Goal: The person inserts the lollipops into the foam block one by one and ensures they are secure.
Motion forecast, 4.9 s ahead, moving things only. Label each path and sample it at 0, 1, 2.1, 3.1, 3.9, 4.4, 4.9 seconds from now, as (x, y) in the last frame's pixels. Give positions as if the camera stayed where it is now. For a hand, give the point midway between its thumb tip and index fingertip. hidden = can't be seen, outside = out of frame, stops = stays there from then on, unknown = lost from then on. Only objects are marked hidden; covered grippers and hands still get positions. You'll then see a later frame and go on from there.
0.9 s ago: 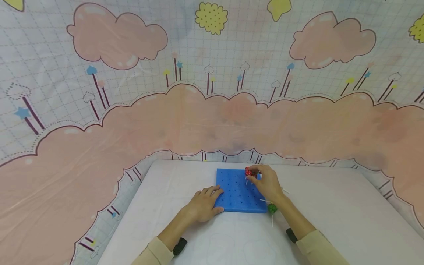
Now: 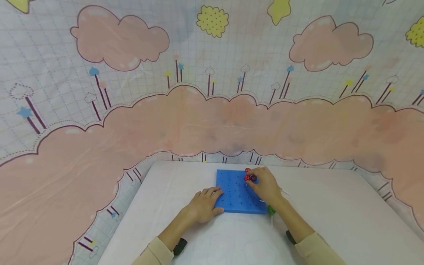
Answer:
yellow lollipop: hidden hidden hidden (278, 202) (274, 194) (269, 185) (268, 181)
right hand: (241, 178) (251, 184) (264, 198) (271, 204) (266, 195) (264, 186) (263, 181)

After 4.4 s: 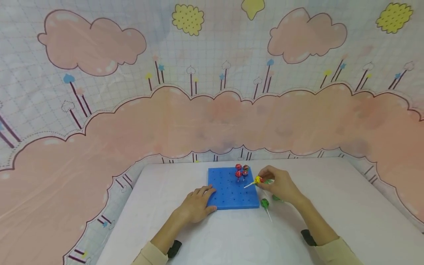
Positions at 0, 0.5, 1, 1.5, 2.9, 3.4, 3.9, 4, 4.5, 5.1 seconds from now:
yellow lollipop: (258, 180) (258, 176) (254, 174) (250, 174) (247, 178) (246, 178) (248, 181) stops
right hand: (254, 181) (252, 176) (248, 174) (245, 175) (241, 178) (241, 179) (242, 180) (243, 180) (249, 183) (254, 196)

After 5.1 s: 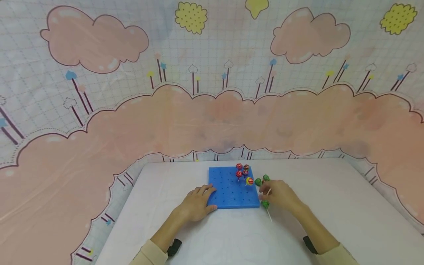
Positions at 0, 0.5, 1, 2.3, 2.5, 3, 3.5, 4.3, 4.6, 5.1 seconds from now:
green lollipop: (265, 204) (265, 205) (265, 203) (267, 189) (267, 187) (255, 184) (245, 181) (238, 177) (235, 175) (228, 171)
right hand: (254, 195) (256, 200) (256, 203) (258, 189) (256, 187) (247, 184) (237, 181) (230, 177) (227, 175) (221, 172)

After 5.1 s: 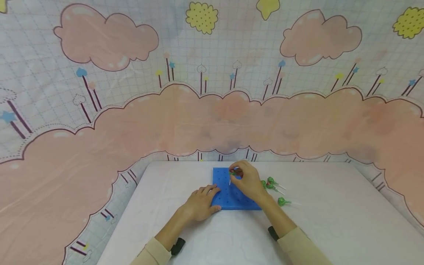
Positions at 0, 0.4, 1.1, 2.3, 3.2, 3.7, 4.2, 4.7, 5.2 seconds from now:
green lollipop: (233, 172) (228, 170) (226, 168) (220, 171) stops
right hand: (226, 172) (221, 169) (218, 168) (214, 172) (213, 174) (220, 173) (246, 163) (259, 171) (259, 184)

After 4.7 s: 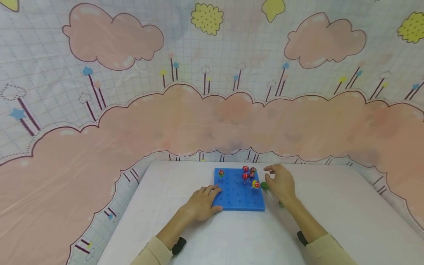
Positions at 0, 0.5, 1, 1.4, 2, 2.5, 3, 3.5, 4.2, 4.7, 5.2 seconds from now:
green lollipop: (264, 185) (263, 186) (263, 186) (263, 183) (265, 176) (262, 174) (258, 172) (256, 171) (249, 172) (244, 172) (237, 170)
right hand: (261, 172) (260, 186) (258, 186) (259, 183) (259, 177) (256, 174) (252, 172) (250, 172) (242, 172) (238, 172) (232, 171)

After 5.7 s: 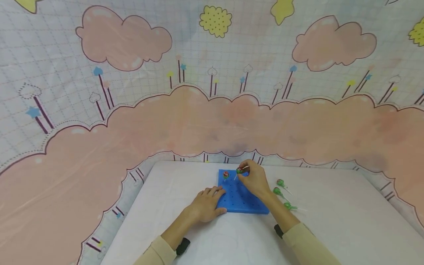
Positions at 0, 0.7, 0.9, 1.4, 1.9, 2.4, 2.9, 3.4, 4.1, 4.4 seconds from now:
right hand: (234, 171) (229, 174) (228, 174) (227, 171) (227, 172) (233, 169) (253, 173) (265, 186) (267, 192) (269, 193)

